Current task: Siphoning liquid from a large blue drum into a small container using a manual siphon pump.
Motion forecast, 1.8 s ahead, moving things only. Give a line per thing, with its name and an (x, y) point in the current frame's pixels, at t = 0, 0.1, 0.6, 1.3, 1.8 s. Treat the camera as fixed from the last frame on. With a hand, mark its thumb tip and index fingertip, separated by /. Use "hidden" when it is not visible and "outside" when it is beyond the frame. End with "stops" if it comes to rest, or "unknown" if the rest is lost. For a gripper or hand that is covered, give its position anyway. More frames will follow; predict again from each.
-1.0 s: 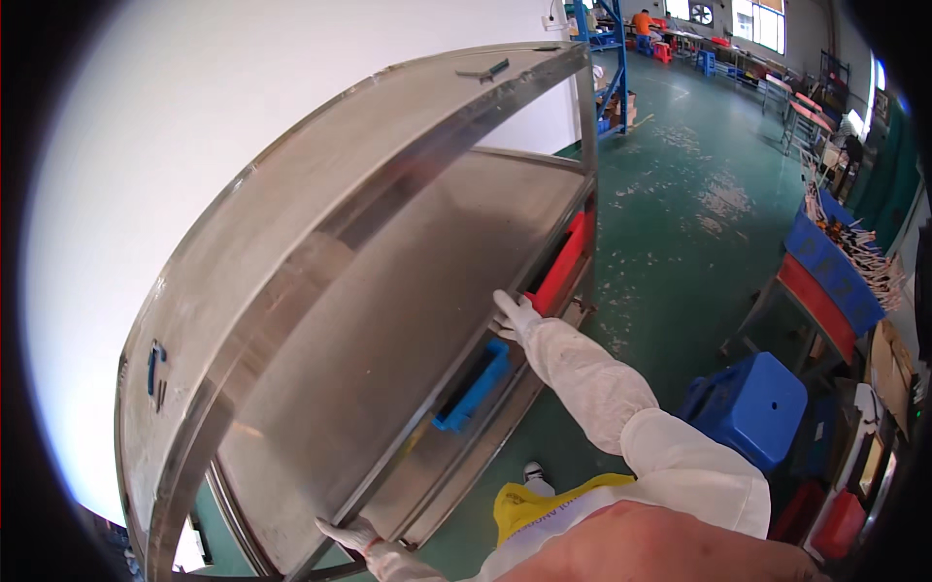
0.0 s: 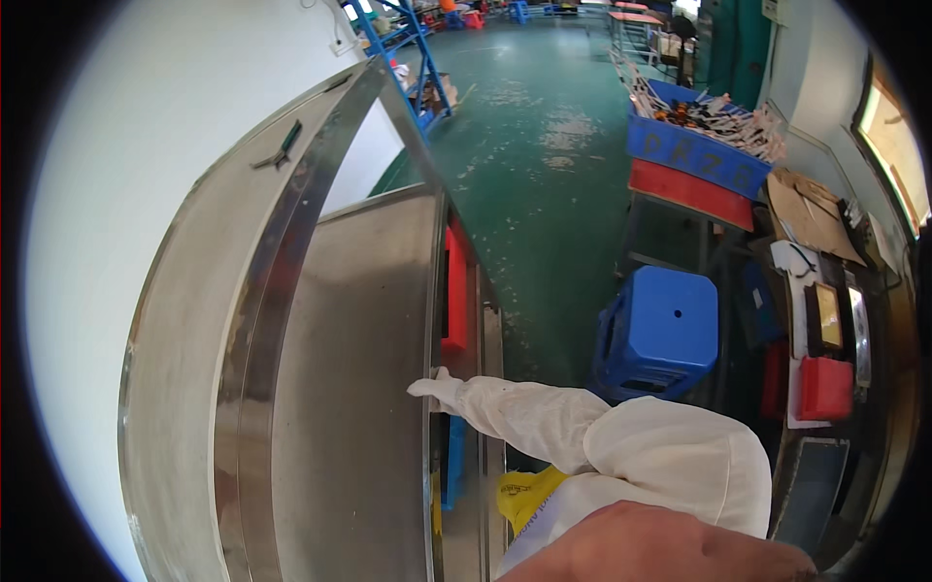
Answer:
stainless steel shelf cart: (342, 386) (349, 383) (441, 228) stops
left hand: (390, 538)/(393, 526) (404, 533)/(410, 522) (460, 487)/(468, 482) (621, 299)/(621, 306) (682, 336)/(673, 323)
right hand: (412, 385)/(424, 377) (415, 389)/(426, 382) (466, 411)/(492, 417) (780, 397)/(782, 393) (823, 423)/(828, 419)

